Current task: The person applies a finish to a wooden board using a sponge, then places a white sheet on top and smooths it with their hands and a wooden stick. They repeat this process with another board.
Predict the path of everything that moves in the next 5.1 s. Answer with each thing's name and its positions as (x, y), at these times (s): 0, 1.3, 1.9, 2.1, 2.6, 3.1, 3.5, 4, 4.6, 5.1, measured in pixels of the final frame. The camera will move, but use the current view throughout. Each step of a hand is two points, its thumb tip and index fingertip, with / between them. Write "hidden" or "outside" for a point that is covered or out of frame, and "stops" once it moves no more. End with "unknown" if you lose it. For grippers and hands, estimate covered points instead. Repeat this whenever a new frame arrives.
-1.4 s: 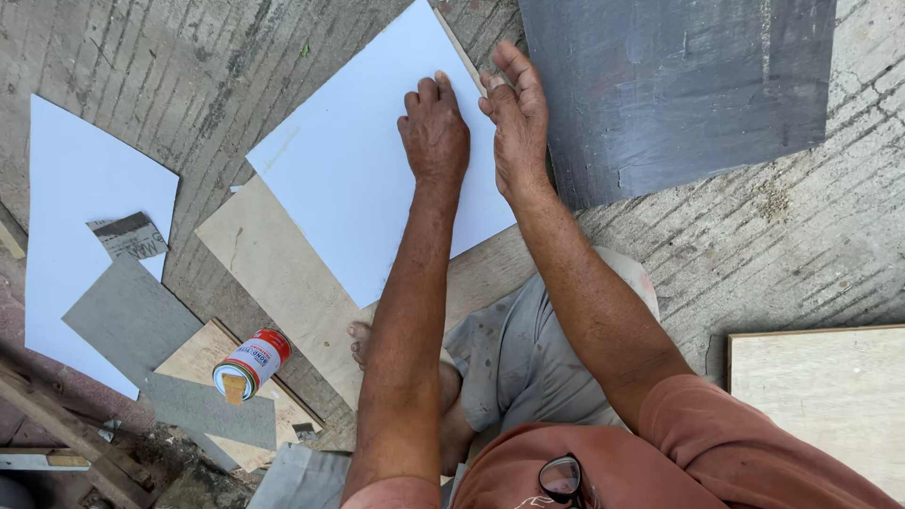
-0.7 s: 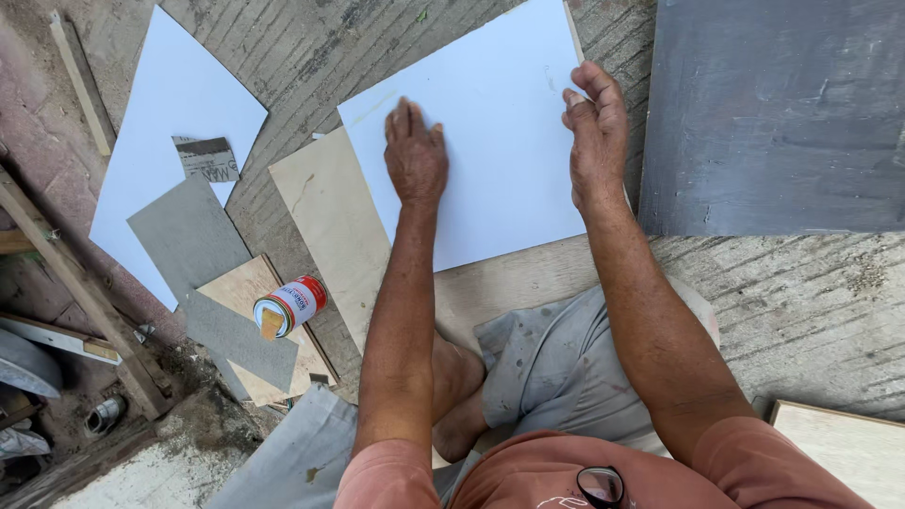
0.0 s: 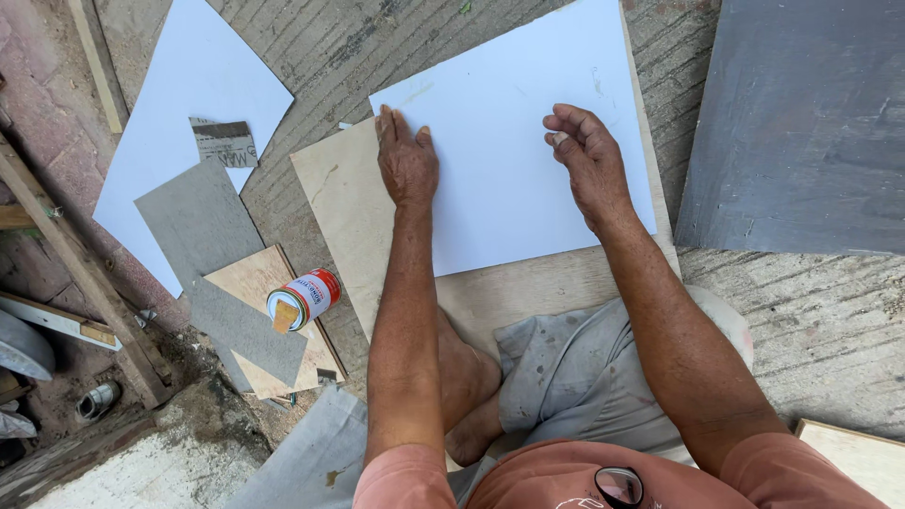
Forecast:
left hand: (446, 127)/(410, 108) (449, 208)/(416, 191) (445, 199)/(401, 186) (445, 201)/(404, 189) (520, 210)/(487, 182) (522, 204)/(489, 173) (524, 205)/(491, 174) (521, 202)/(490, 172) (473, 123)/(414, 103) (449, 212)/(400, 190)
right hand: (559, 135)/(556, 107) (542, 149)/(543, 124) (530, 161)/(530, 136) (528, 166)/(527, 141) (553, 121)/(551, 83) (530, 144)/(518, 103) (561, 154)/(564, 89) (547, 146)/(552, 77) (554, 184)/(559, 124) (580, 130)/(629, 67)

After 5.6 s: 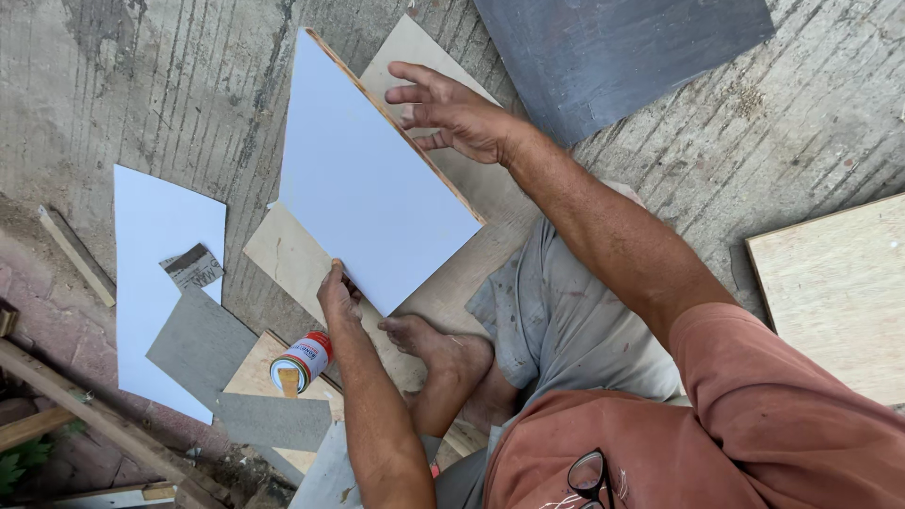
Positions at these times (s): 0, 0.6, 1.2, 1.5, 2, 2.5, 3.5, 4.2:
board faced with white sheet: (365, 177) (301, 232) (316, 219) (404, 185) (409, 187) (408, 181) (401, 162) (403, 175)
left hand: (335, 253)/(347, 259) (322, 270)/(331, 272) (330, 272)/(336, 275) (361, 271)/(345, 272) (398, 280)/(383, 287) (344, 218)/(340, 235) (396, 71)/(372, 68) (360, 263)/(342, 270)
right hand: (403, 114)/(396, 78) (325, 234)/(289, 160) (339, 208)/(303, 127) (421, 124)/(442, 105) (421, 191)/(409, 142) (433, 204)/(422, 159) (431, 215)/(414, 178) (409, 180)/(405, 127)

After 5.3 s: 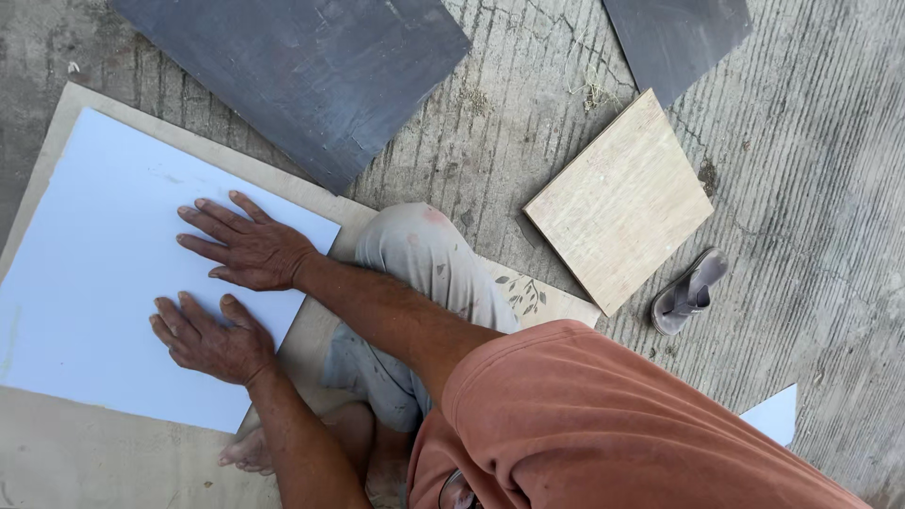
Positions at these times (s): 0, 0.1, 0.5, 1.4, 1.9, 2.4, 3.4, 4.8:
board faced with white sheet: (156, 269) (156, 269) (156, 269) (156, 269) (156, 269) (156, 269) (156, 269) (130, 297)
left hand: (221, 297)/(182, 299) (203, 314)/(159, 320) (189, 321)/(135, 327) (174, 360)/(130, 365) (236, 281)/(190, 281) (178, 346)/(132, 356) (152, 383)/(90, 393) (61, 473)/(87, 464)
right hand: (202, 278)/(169, 234) (199, 279)/(167, 231) (191, 235)/(173, 176) (196, 238)/(177, 185) (206, 225)/(186, 173) (196, 228)/(175, 176) (179, 233)/(157, 164) (189, 186)/(186, 157)

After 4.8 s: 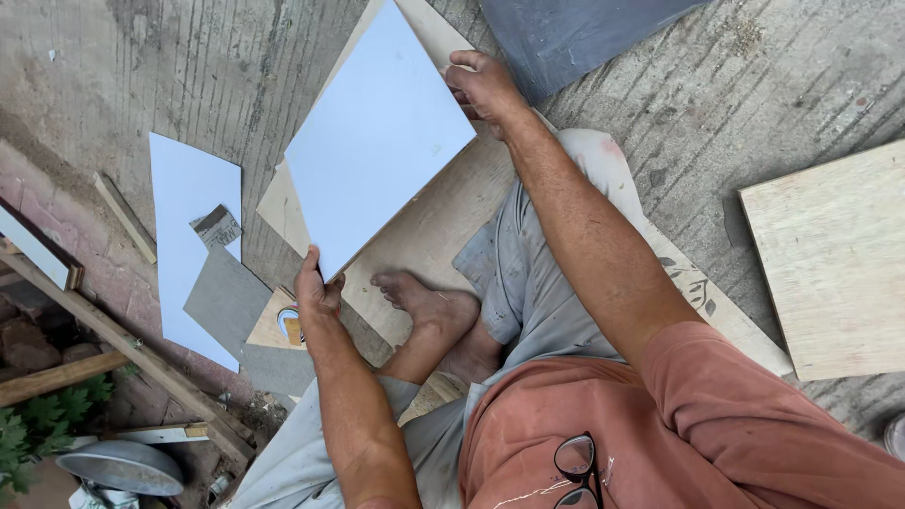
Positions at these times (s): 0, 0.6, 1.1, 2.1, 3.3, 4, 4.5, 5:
board faced with white sheet: (375, 141) (326, 137) (312, 137) (400, 161) (264, 83) stops
plywood board with reddish marks: outside outside outside outside outside outside outside (409, 126)
left hand: (313, 241)/(326, 244) (239, 248)/(248, 258) (215, 246)/(245, 251) (347, 245)/(362, 243) (321, 112)/(320, 106) outside (362, 66)/(371, 65) (404, 239)/(420, 242)
right hand: (438, 71)/(449, 49) (394, 83)/(401, 41) (381, 84)/(388, 43) (467, 109)/(480, 85) (405, 107)/(410, 67) unknown

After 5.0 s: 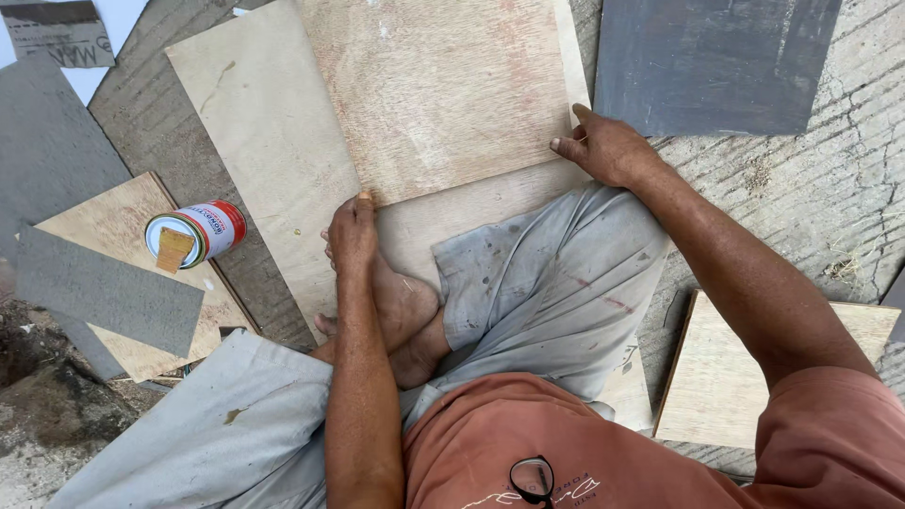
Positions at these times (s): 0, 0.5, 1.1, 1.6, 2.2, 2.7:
plywood board with reddish marks: (445, 78) (452, 96) outside hidden hidden hidden
yellowish plywood board: (735, 375) (735, 375) (735, 375) (735, 375) (722, 357) (758, 384)
left hand: (361, 193)/(370, 202) (365, 172)/(382, 194) outside/(388, 46) outside (595, 202)/(592, 176) (519, 208)/(515, 189)
right hand: (557, 143)/(582, 108) (568, 139)/(593, 94) outside outside (790, 451)/(759, 430) (826, 486)/(797, 431)

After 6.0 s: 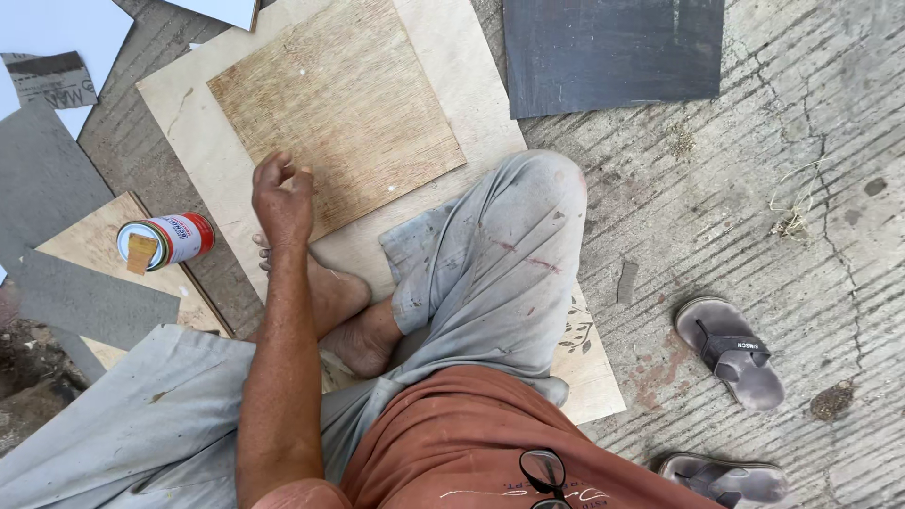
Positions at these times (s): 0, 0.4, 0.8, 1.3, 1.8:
white laminate sheet: hidden (694, 30) (384, 68) (333, 108) (347, 107)
left hand: (307, 168)/(290, 151) (383, 134)/(379, 116) (320, 177)/(316, 160) (289, 213)/(270, 201) (300, 204)/(286, 192)

